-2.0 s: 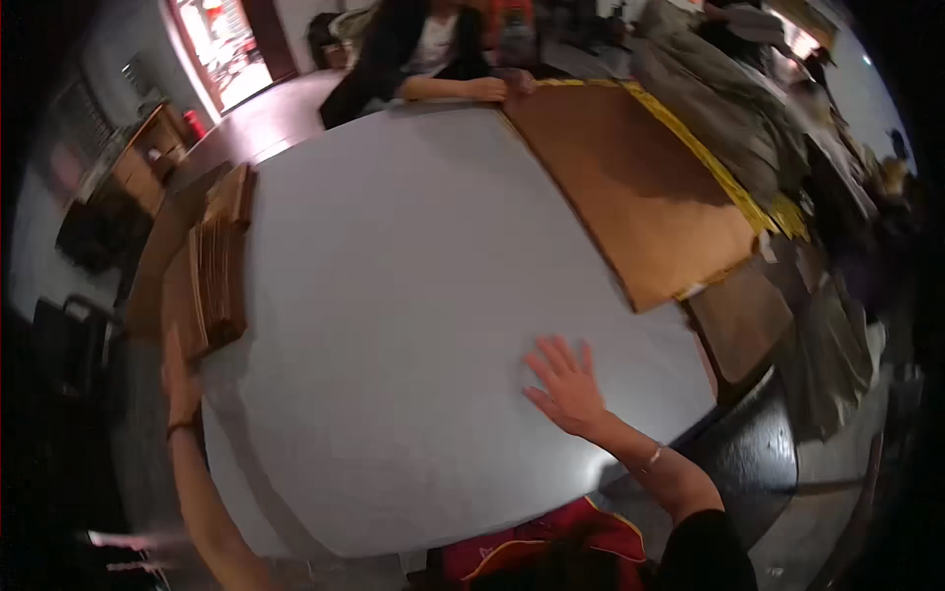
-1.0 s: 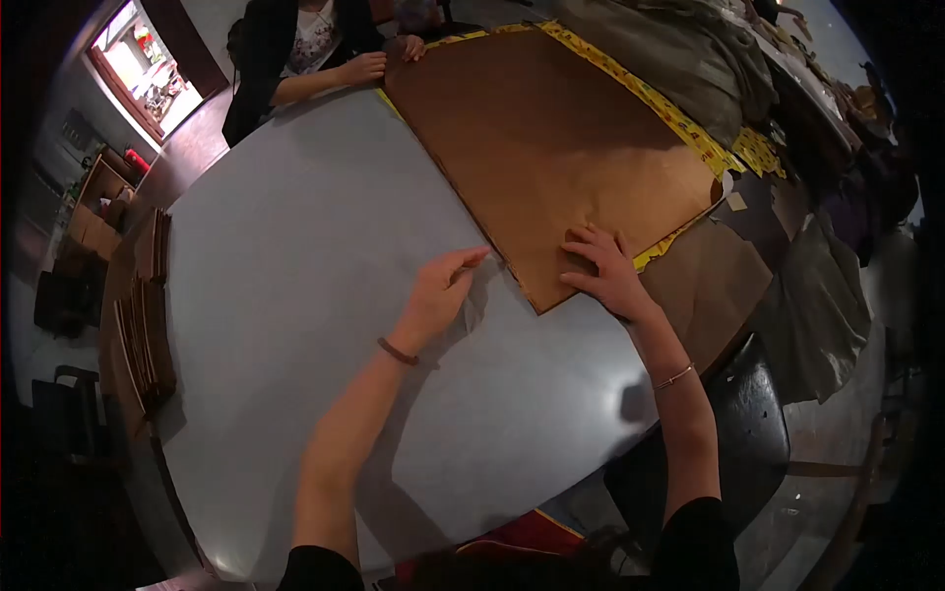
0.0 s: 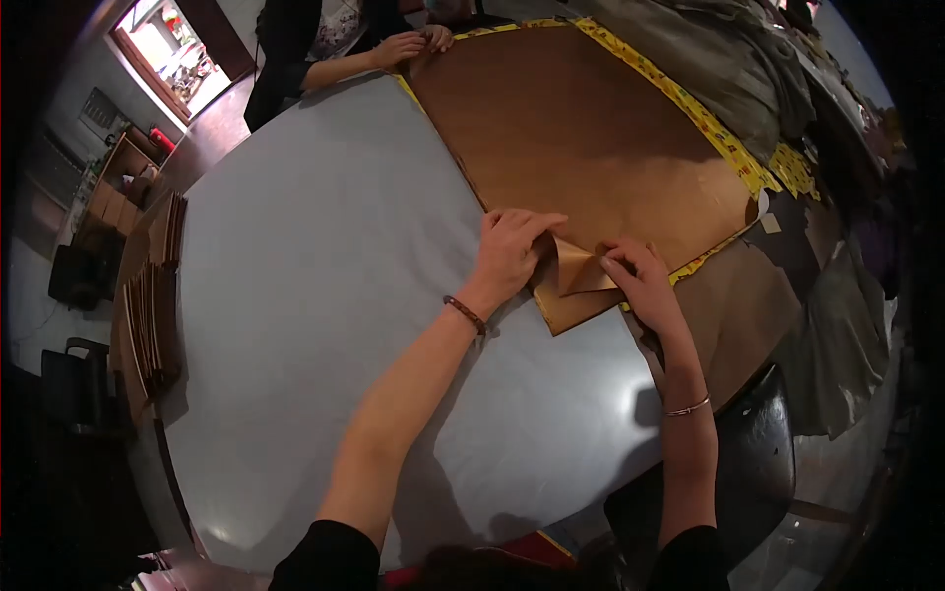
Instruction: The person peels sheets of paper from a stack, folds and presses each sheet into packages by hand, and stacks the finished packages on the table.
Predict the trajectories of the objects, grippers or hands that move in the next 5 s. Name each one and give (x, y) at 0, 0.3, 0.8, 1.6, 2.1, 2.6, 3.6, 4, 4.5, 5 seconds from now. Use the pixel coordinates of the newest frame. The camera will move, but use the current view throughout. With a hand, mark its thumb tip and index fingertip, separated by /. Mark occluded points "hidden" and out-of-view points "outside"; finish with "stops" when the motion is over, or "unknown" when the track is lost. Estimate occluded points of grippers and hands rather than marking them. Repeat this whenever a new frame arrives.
gold and brown paper sheet: (576, 148) (577, 147) (584, 148) (583, 150) (573, 150) (581, 148) (428, 118) (324, 223) stops
gold and brown paper sheet: hidden hidden hidden hidden hidden hidden (642, 189) (597, 164) stops
left hand: (537, 241)/(559, 224) (546, 234)/(547, 225) (542, 231)/(539, 223) (546, 256)/(554, 237) (547, 248)/(545, 240) (544, 267)/(549, 236) (433, 232)/(436, 213) (485, 262)/(494, 247) (555, 275)/(570, 269) (566, 260)/(560, 263)
right hand: (607, 265)/(609, 264) (634, 251)/(634, 248) (586, 309)/(603, 295) (614, 287)/(624, 291) (580, 308)/(593, 299) (595, 281)/(603, 280) (602, 288)/(614, 267) (585, 305)/(590, 286) (591, 288)/(599, 282) (586, 309)/(597, 302)

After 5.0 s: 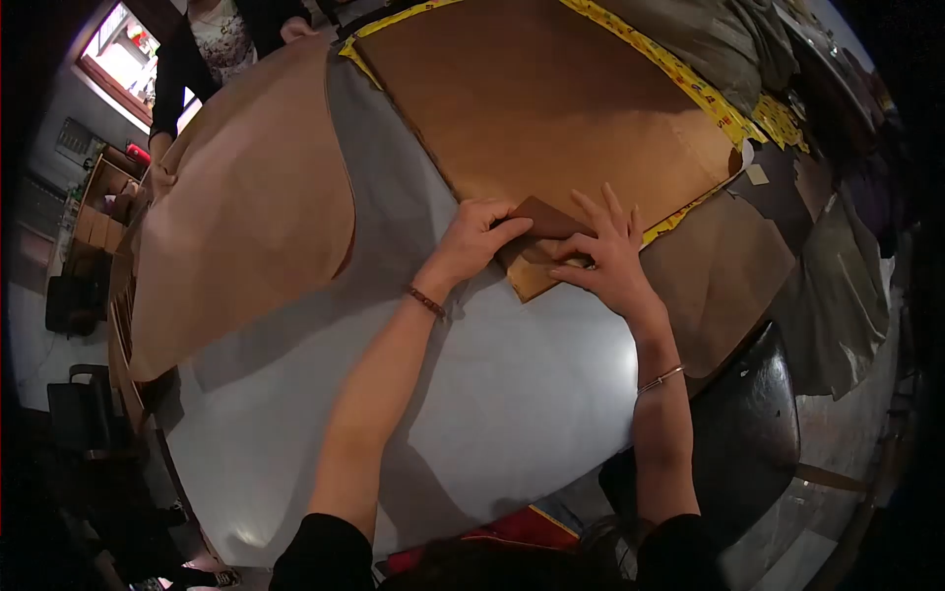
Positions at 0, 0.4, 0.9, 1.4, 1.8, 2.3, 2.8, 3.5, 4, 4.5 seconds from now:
gold and brown paper sheet: (546, 115) (546, 113) (549, 115) (547, 114) (546, 111) (546, 109) (537, 108) (532, 111) (557, 98) (266, 347)
left hand: (528, 220)/(524, 225) (520, 231)/(533, 216) (520, 209)/(524, 217) (522, 209)/(524, 218) (515, 235)/(524, 197) (519, 215)/(521, 216) (523, 229)/(533, 218) (494, 226)/(515, 221) (383, 206)/(365, 152) (372, 503)/(331, 455)
right hand: (556, 271)/(568, 262) (564, 246)/(571, 245) (576, 254)/(589, 249) (564, 258)/(574, 255) (567, 239)/(575, 240) (568, 242)/(573, 217) (579, 241)/(574, 226) (598, 234)/(581, 208) (518, 223)/(490, 199) (73, 239)/(86, 221)

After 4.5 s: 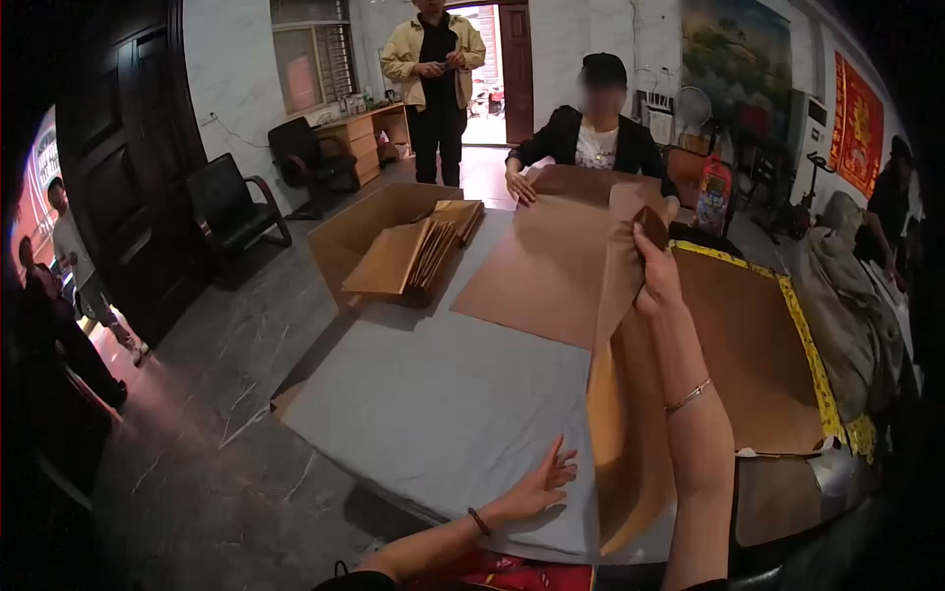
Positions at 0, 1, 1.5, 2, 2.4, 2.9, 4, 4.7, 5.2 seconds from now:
gold and brown paper sheet: (628, 362) (630, 208) (583, 451) (556, 453) (556, 447) (557, 450) (537, 465) (532, 480) (547, 510)
left hand: (568, 484)/(566, 442) (463, 180)/(482, 152) (469, 415)/(485, 392) (429, 387)/(442, 373) (527, 456)/(550, 434) (578, 448)/(598, 426) (410, 508)/(431, 518) (406, 540)/(418, 541) (387, 520)/(399, 515)
right hand: (637, 226)/(626, 220) (868, 200)/(860, 178) (696, 570)/(687, 553) (631, 589)/(631, 576) outside/(619, 583) (626, 589)/(618, 583) outside/(620, 581) outside/(620, 587) outside

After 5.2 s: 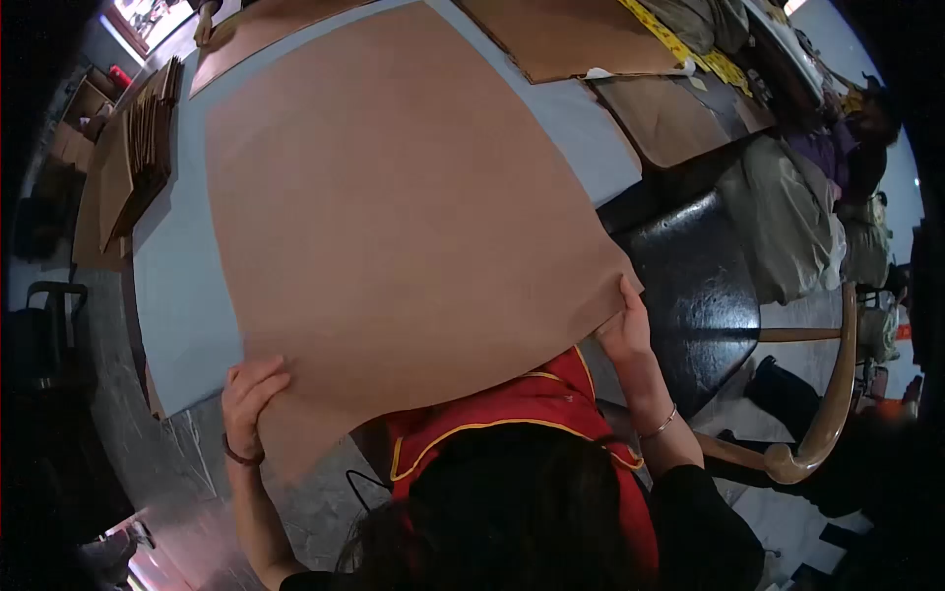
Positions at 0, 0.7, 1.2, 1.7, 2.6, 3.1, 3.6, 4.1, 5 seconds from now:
gold and brown paper sheet: (406, 229) (359, 202) (372, 232) (364, 172) (354, 126) (358, 125) (353, 124) (376, 116) (339, 130)
left hand: (278, 396)/(281, 379) (244, 400)/(257, 378) (238, 428)/(251, 411) (193, 264)/(194, 239) (225, 163)/(216, 152) (231, 173)/(216, 164) (231, 169)/(212, 149) (224, 170)/(201, 158) (223, 185)/(193, 166)
right hand: (626, 277)/(603, 267) (600, 267)/(603, 259) (663, 241)/(658, 241) (589, 87)/(582, 83) (493, 47)/(494, 50) (488, 50)/(490, 55) (489, 53)/(491, 59) (491, 56)/(496, 63) (487, 50)/(490, 57)

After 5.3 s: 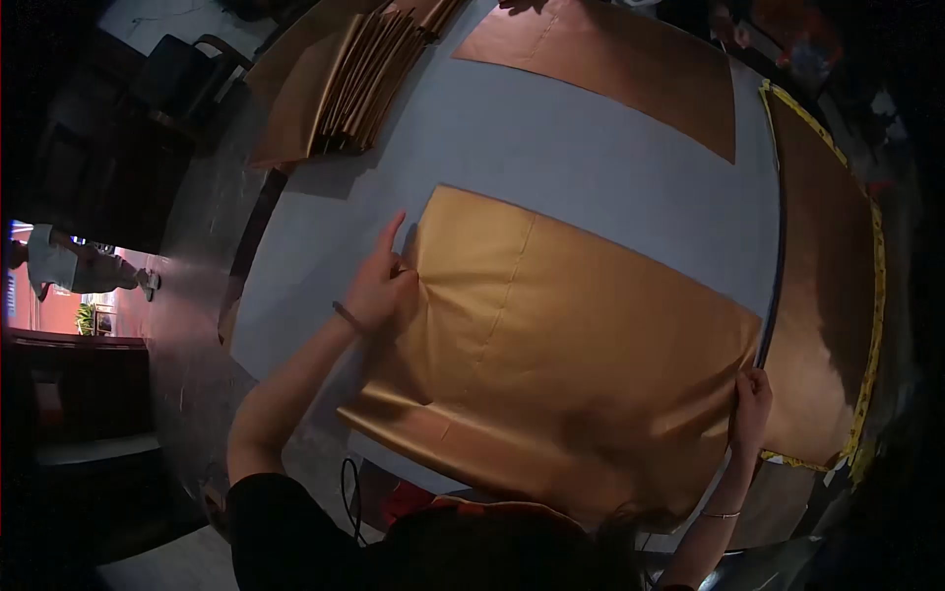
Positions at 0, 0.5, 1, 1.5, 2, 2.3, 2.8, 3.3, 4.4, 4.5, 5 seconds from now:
gold and brown paper sheet: (561, 358) (561, 352) (566, 350) (576, 362) (592, 374) (600, 380) (603, 383) (602, 380) (595, 404) (588, 399) (561, 395)
left hand: (412, 272)/(396, 210) (411, 270)/(423, 225) (411, 269)/(429, 238) (409, 270)/(429, 242) (472, 257)/(457, 240) (492, 266)/(515, 247) (563, 311)/(583, 272) (573, 314)/(583, 271) stops
right hand: (745, 372)/(740, 376) (745, 369)/(740, 376) (745, 370)/(741, 376) (743, 372)/(739, 373) (744, 373)/(744, 372) (741, 374)/(739, 372) (745, 376)/(745, 372) (745, 376)/(749, 368) (656, 505)/(684, 483) (615, 485)/(636, 452) (565, 507)/(578, 458)

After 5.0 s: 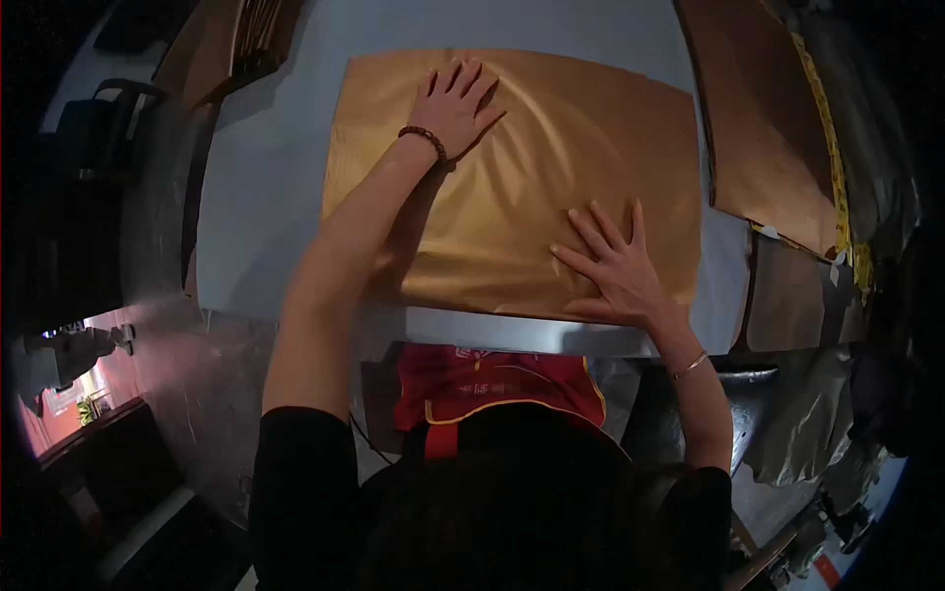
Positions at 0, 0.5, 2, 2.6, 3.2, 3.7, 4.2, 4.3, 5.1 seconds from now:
gold and brown paper sheet: (509, 185) (515, 174) (546, 181) (544, 180) (544, 181) (542, 182) (536, 181) (536, 180) (494, 179)
right hand: (564, 308)/(554, 247) (563, 312)/(551, 254) (686, 317)/(692, 302) (688, 319)/(692, 307) (689, 320)/(698, 314) (691, 320)/(697, 315) (687, 319)/(692, 314) (689, 320)/(697, 313) (575, 296)/(589, 226)

